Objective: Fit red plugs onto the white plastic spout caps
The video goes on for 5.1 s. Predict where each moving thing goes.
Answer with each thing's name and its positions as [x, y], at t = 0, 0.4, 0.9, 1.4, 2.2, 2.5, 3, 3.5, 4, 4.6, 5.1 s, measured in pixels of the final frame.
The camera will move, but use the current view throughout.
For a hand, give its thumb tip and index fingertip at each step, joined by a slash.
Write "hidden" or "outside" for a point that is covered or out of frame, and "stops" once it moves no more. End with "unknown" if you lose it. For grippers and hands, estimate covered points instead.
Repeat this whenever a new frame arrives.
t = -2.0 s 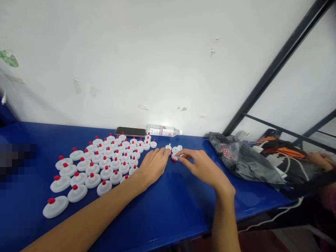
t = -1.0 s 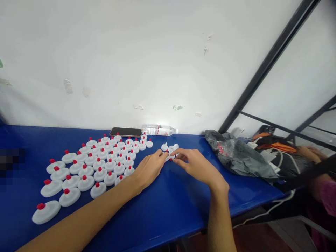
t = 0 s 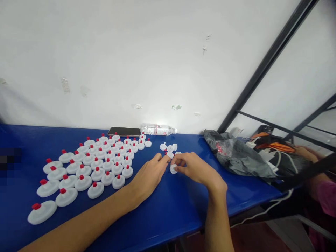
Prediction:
white plastic spout cap: [174, 169] [171, 169] [173, 162] [172, 159] [171, 153] [170, 154] [170, 158] [169, 163] [168, 163] [168, 164] [166, 166]
left hand: [166, 164]/[170, 164] [167, 173]/[158, 181] [166, 161]/[164, 165] [164, 153]/[162, 153] [169, 157]/[169, 158] [170, 158]/[171, 162] [167, 156]/[165, 167] [166, 158]/[162, 169] [167, 163]/[159, 169] [167, 169]/[161, 172] [164, 160]/[160, 173]
right hand: [175, 168]/[172, 168] [172, 166]/[168, 164] [174, 167]/[171, 162] [173, 164]/[169, 158] [171, 156]/[166, 149] [171, 156]/[166, 149] [170, 163]/[167, 157] [171, 165]/[166, 162] [172, 165]/[165, 165] [164, 166]/[165, 164] [167, 162]/[165, 167]

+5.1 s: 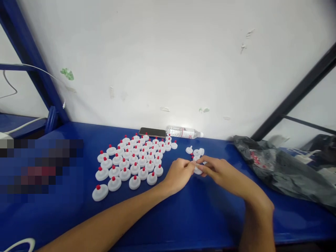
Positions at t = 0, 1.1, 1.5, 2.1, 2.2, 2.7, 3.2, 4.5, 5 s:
white plastic spout cap: [198, 169] [179, 161] [174, 159] stops
white plastic spout cap: hidden [208, 162] [213, 169] [211, 177] [211, 177] [211, 166] [204, 162] [206, 162] [208, 164]
left hand: [194, 163]/[190, 176] [195, 163]/[189, 167] [196, 170]/[200, 162] [192, 164]/[195, 166] [191, 163]/[194, 166] [197, 166]/[200, 168] [196, 164]/[200, 164] [198, 163]/[198, 164] [195, 164]/[196, 173]
right hand: [198, 166]/[196, 170] [208, 168]/[202, 154] [210, 171]/[203, 162] [211, 180]/[205, 174] [211, 179]/[204, 174] [206, 173]/[203, 165] [204, 161]/[200, 161] [204, 167]/[205, 160] [204, 169]/[206, 162]

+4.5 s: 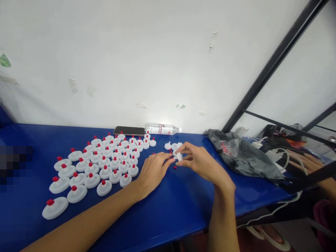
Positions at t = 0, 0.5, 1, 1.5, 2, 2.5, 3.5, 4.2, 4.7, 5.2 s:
white plastic spout cap: [179, 157] [179, 158] [174, 158] [166, 157] [158, 156] stops
white plastic spout cap: [176, 153] [176, 153] [176, 153] [176, 153] [178, 160] [180, 166] [180, 164] [177, 159] [179, 160] [178, 162]
small red plug: [174, 158] [174, 160] [169, 157] [164, 155] [160, 153] stops
left hand: [173, 158]/[174, 159] [170, 160]/[171, 169] [173, 155]/[173, 158] [159, 155]/[165, 150] [175, 168]/[177, 170] [171, 166]/[172, 168] [174, 164]/[175, 164] [176, 162]/[177, 163] [173, 164]/[172, 177] [172, 166]/[173, 179]
right hand: [178, 162]/[178, 155] [177, 164]/[179, 157] [179, 160]/[172, 152] [184, 159]/[174, 147] [185, 156]/[176, 152] [183, 174]/[180, 164] [180, 168]/[175, 161] [176, 161]/[174, 156] [175, 165]/[174, 158] [174, 168]/[175, 160]

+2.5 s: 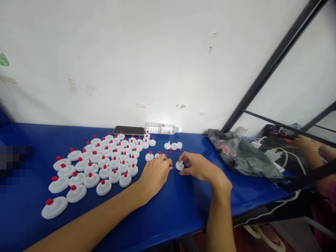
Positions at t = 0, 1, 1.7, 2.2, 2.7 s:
white plastic spout cap: [180, 165] [179, 164] [176, 159] [178, 160] [177, 161]
left hand: [170, 166]/[171, 167] [173, 163]/[174, 164] [175, 162]/[176, 162] [172, 164]/[171, 176] [171, 166]/[172, 178]
right hand: [182, 173]/[179, 164] [179, 168]/[175, 161] [176, 161]/[173, 156] [174, 164]/[174, 158] [173, 167]/[174, 159]

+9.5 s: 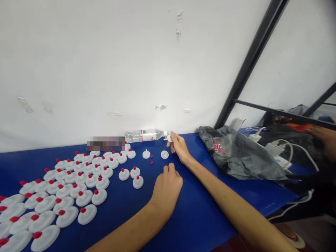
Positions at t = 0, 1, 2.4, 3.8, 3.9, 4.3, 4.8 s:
white plastic spout cap: [169, 139] [139, 163] [128, 179] [117, 182] [116, 183] [116, 186] [117, 182]
white plastic spout cap: [164, 154] [164, 154] [164, 154] [165, 153] [163, 149] [159, 153] [156, 158]
small red plug: hidden [131, 159] [120, 178] hidden hidden hidden [116, 186]
left hand: [172, 178]/[174, 178] [131, 158]/[132, 162] [117, 173]/[116, 189] [120, 179]/[111, 191] [120, 177]/[110, 190] [120, 176]/[113, 189] [124, 176]/[125, 174]
right hand: [171, 131]/[168, 140] [136, 167]/[136, 155] [128, 183]/[122, 176] [162, 155]/[159, 154] [162, 152]/[158, 149] [150, 157]/[150, 154] [142, 160]/[148, 165]

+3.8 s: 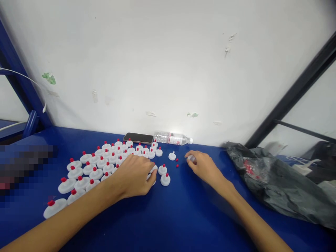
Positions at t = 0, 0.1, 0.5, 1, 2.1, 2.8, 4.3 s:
white plastic spout cap: [151, 172] [151, 173] [150, 175] [153, 172] [152, 181] [152, 181] hidden
white plastic spout cap: [191, 159] [190, 154] [187, 157] [186, 160] [173, 165] [172, 168] [174, 168]
small red plug: hidden hidden hidden hidden [162, 161] hidden [167, 166]
left hand: [154, 170]/[145, 178] [155, 168]/[145, 177] [155, 167]/[147, 177] [160, 168]/[160, 167] [161, 163]/[161, 163] [163, 166]/[161, 169] [163, 169]/[166, 167]
right hand: [189, 159]/[185, 158] [190, 156]/[186, 153] [180, 158]/[178, 155] [175, 159]/[177, 165] [169, 169]/[164, 159] [168, 176]/[168, 162] [174, 174]/[170, 149]

